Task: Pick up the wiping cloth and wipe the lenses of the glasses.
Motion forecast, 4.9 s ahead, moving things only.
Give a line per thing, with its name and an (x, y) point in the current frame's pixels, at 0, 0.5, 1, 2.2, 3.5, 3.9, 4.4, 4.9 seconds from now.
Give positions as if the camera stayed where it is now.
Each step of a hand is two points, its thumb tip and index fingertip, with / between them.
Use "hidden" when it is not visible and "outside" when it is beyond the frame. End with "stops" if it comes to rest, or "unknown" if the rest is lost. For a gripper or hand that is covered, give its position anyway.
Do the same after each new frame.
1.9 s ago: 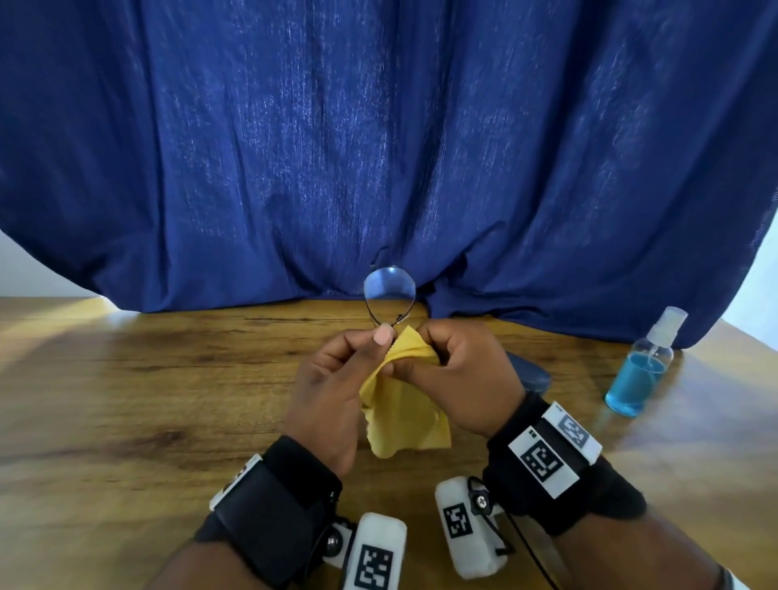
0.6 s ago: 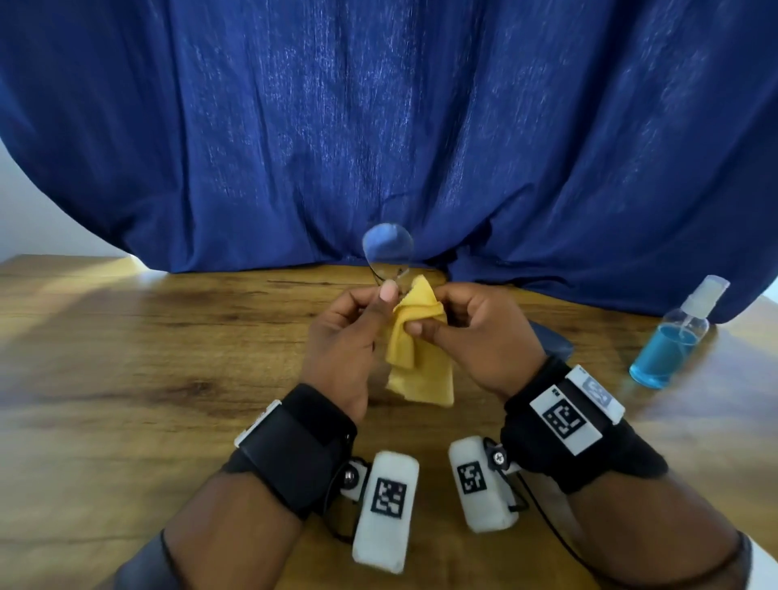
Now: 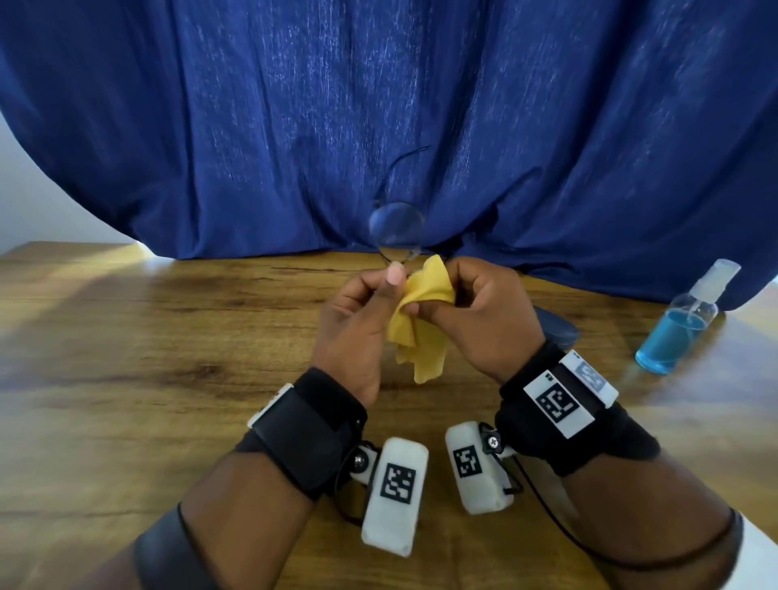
thin black-framed glasses: (402, 262) (399, 265) (399, 272) (434, 298) (444, 301) (447, 307) (460, 307) (454, 310)
yellow wiping cloth: (423, 316) (424, 316) (504, 277) (434, 269) (457, 253) (459, 261) (463, 258) (451, 272)
left hand: (394, 271)/(407, 280) (387, 268)/(399, 275) (380, 267)/(387, 285) (423, 289)/(434, 272) (434, 293)/(433, 298) (435, 295)/(434, 298) (451, 299)/(447, 304) (448, 310)/(457, 301)
right hand: (407, 304)/(424, 298) (426, 285)/(420, 278) (514, 219)/(513, 261) (433, 273)/(444, 261) (450, 252)/(453, 268) (447, 258)/(458, 271) (448, 248)/(461, 267) (434, 277)/(449, 264)

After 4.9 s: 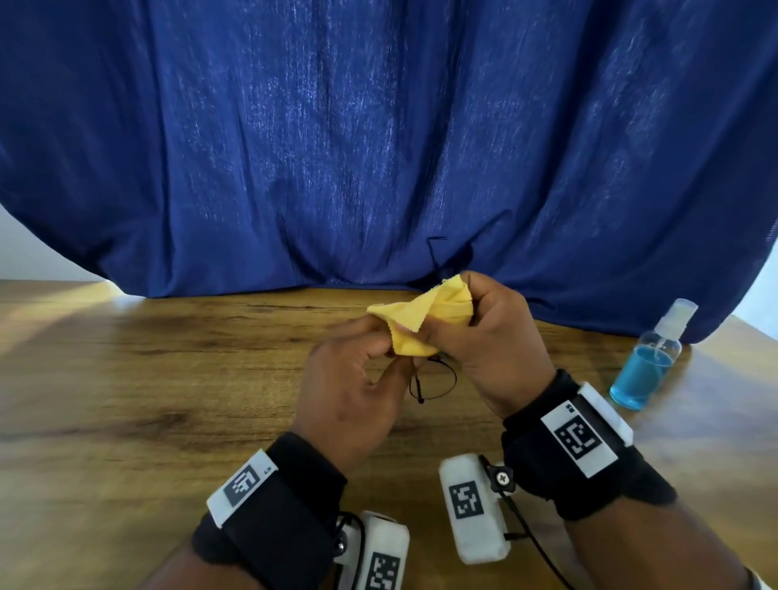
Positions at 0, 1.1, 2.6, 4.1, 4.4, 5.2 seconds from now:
thin black-framed glasses: (428, 354) (410, 344) (407, 324) (422, 341) stops
yellow wiping cloth: (424, 316) (416, 306) (420, 339) (449, 249) (431, 259) (475, 288)
left hand: (422, 354)/(431, 345) (407, 344)/(415, 343) (391, 332)/(391, 319) (404, 341)/(413, 332) stops
right hand: (407, 322)/(423, 307) (426, 291)/(420, 306) (407, 328)/(413, 327) (442, 283)/(440, 270) (448, 289)/(434, 272) (495, 267)/(481, 296)

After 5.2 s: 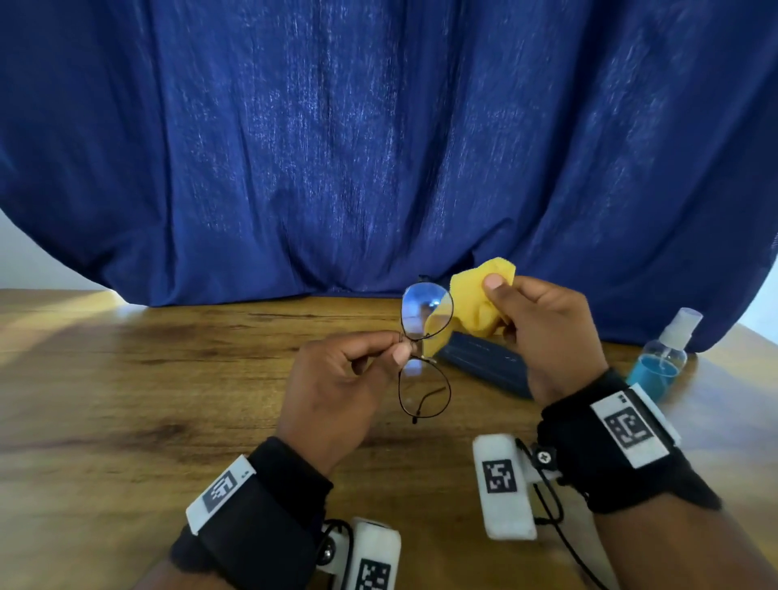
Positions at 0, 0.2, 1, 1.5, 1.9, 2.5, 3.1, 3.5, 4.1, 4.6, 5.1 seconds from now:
thin black-framed glasses: (424, 348) (424, 352) (416, 345) (396, 327) (373, 317) (368, 315) (399, 347) (399, 335) (411, 343) (418, 352) (319, 283)
yellow wiping cloth: (477, 298) (443, 317) (466, 288) (413, 341) (397, 370) (402, 370) (389, 299) (453, 294) (446, 318) (494, 248) (450, 337)
left hand: (404, 350)/(413, 338) (405, 352)/(410, 340) (396, 343)/(400, 332) (377, 331)/(380, 318) (354, 318)/(359, 317) (347, 313)/(355, 315) (378, 336)/(387, 333) (375, 335)/(384, 335) (392, 341)/(395, 342) (401, 346)/(402, 350) (300, 285)/(307, 286)
right hand: (496, 277)/(483, 306) (461, 287)/(426, 304) (501, 267)/(464, 260) (445, 298)/(405, 317) (424, 313)/(384, 334) (417, 344)/(397, 358) (408, 337)/(390, 329) (479, 292)/(496, 333) (465, 295)/(442, 298) (534, 254)/(502, 240) (442, 316)/(466, 340)

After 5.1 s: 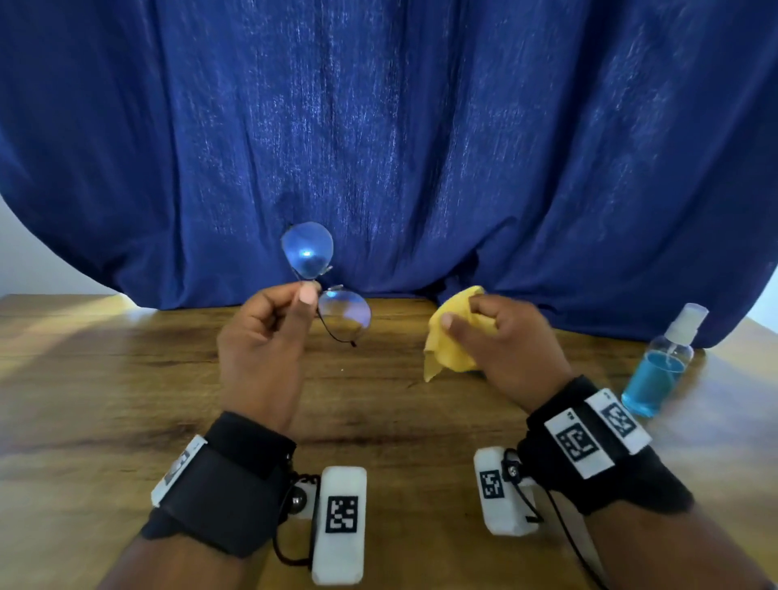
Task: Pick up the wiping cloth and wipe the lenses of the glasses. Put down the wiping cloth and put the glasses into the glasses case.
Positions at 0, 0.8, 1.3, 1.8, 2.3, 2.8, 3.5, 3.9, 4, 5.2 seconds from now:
thin black-framed glasses: (325, 283) (430, 355) (427, 348) (405, 335) (425, 325) (422, 324) (428, 384) (421, 426) stops
yellow wiping cloth: (453, 335) (699, 456) (737, 459) stops
dark blue glasses case: (493, 358) (493, 358) (493, 358) (493, 358) (493, 358) (493, 358) (493, 358) (493, 358) (493, 358) (442, 311)
left hand: (306, 286)/(313, 287) (410, 343)/(411, 338) (414, 344)/(415, 340) (401, 351)/(409, 347) (357, 320)/(355, 293) (354, 327)/(374, 310) (370, 367)/(371, 381) (377, 391)/(370, 426) (377, 389)/(370, 423) (333, 296)/(358, 312)
right hand: (447, 315)/(470, 338) (665, 377)/(668, 403) (575, 330)/(574, 351) (454, 326)/(461, 327) (482, 313)/(488, 315) (481, 310)/(491, 298) (477, 369)/(474, 375) (472, 408)/(476, 419) (472, 406)/(475, 418) (453, 352)/(460, 285)

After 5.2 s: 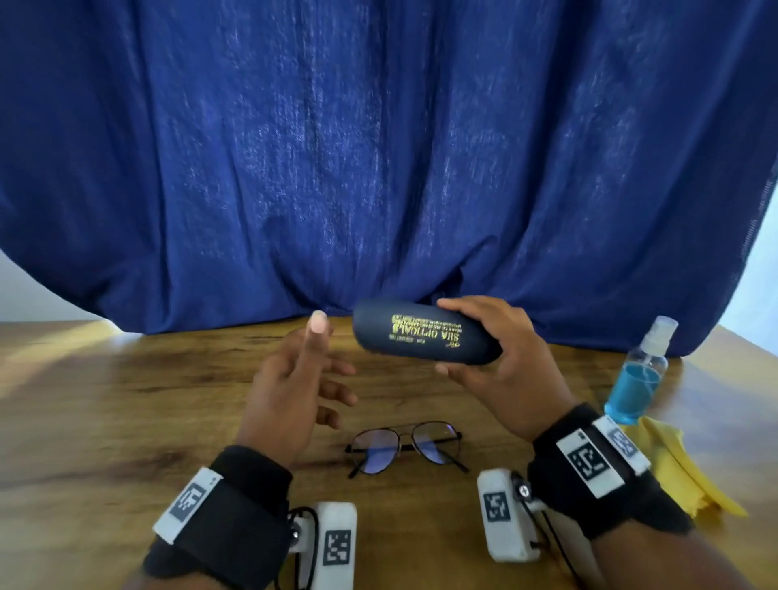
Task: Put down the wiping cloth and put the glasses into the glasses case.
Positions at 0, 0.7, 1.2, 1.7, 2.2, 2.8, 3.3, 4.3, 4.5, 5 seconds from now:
thin black-framed glasses: (406, 446) (406, 446) (406, 446) (406, 446) (406, 446) (426, 412) (446, 358) (427, 339) (422, 335) (426, 341)
dark blue glasses case: (425, 332) (404, 340) (422, 358) (446, 364) (332, 299) (344, 310) (444, 358) (423, 320) (416, 316) (421, 323)
left hand: (320, 321)/(345, 334) (414, 386)/(410, 351) (392, 367)/(381, 329) (410, 408)/(395, 306) (328, 335)/(275, 273) (342, 347)/(294, 283) (432, 410)/(402, 316) (408, 381)/(362, 298) (403, 378)/(357, 296) (409, 381)/(365, 297)
right hand: (439, 371)/(443, 305) (403, 376)/(402, 307) (426, 377)/(417, 330) (476, 317)/(486, 307) (424, 379)/(414, 369) (423, 391)/(422, 400) (453, 336)/(446, 341) (514, 297)/(498, 297) (496, 304)/(475, 308) (490, 309)/(466, 312)

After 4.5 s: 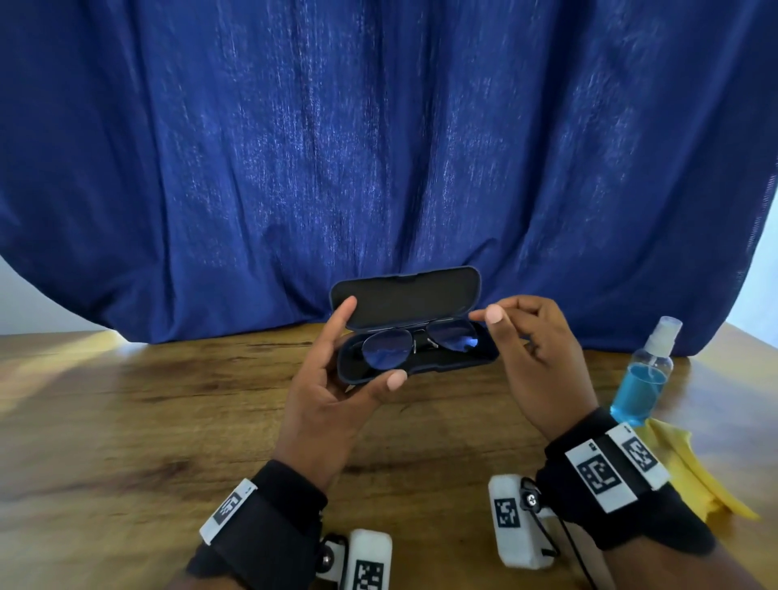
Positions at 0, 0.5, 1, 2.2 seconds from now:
dark blue glasses case: (413, 324) (420, 330) (414, 327) (414, 381)
left hand: (403, 384)/(356, 303) (410, 387)/(364, 304) (404, 384)/(356, 302) (413, 403)/(389, 360)
right hand: (496, 309)/(475, 312) (490, 314)/(466, 317) (489, 316)/(476, 295) (424, 403)/(411, 352)

